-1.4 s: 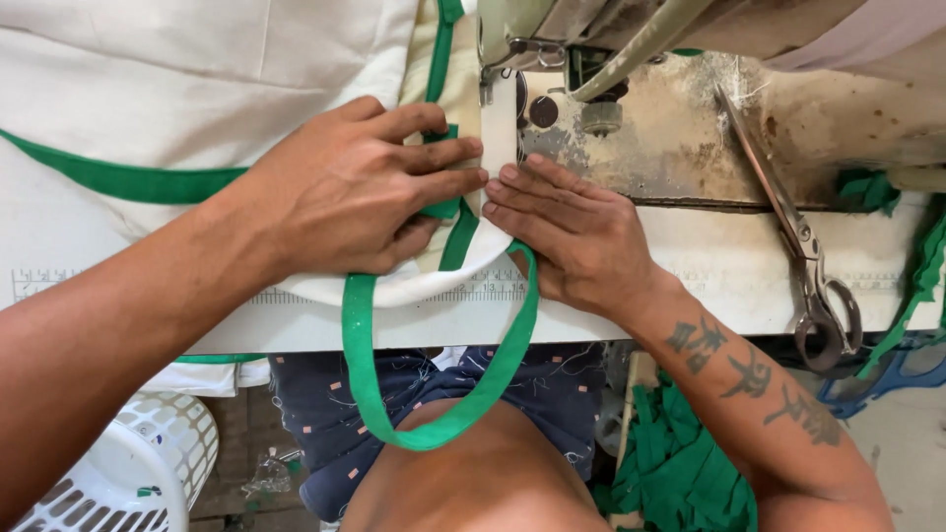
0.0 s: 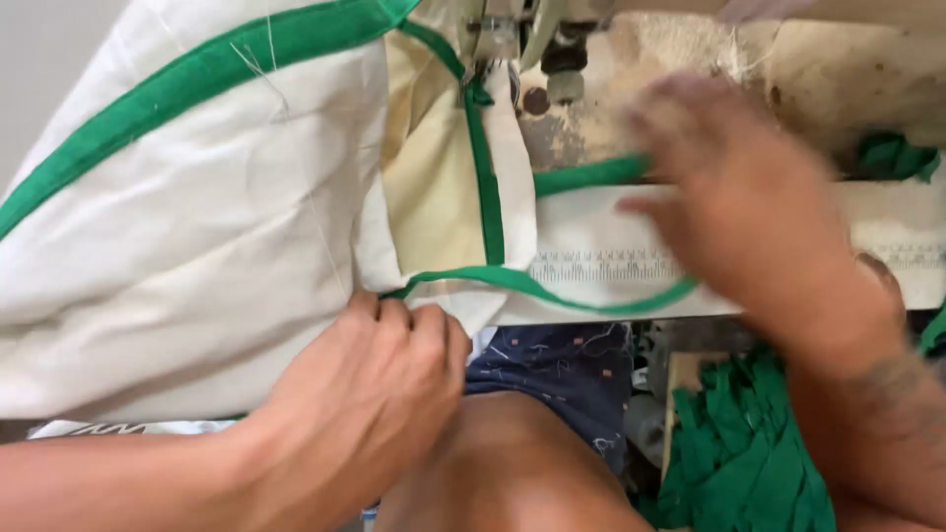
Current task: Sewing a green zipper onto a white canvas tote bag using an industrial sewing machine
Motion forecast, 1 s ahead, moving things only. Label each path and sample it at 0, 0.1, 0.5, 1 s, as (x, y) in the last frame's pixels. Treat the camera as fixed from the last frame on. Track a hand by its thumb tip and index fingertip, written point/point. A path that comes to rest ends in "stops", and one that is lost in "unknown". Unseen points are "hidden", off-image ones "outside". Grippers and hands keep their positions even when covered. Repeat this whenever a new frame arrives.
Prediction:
white canvas tote bag with green trim: (266, 207) (268, 163) (264, 153) (258, 151)
left hand: (435, 350)/(436, 342) (488, 293)/(498, 290) (461, 192)/(475, 135) (474, 184)/(479, 110)
right hand: (612, 195)/(624, 113) (550, 224)/(532, 199) (505, 242)/(475, 213) (503, 160)/(494, 116)

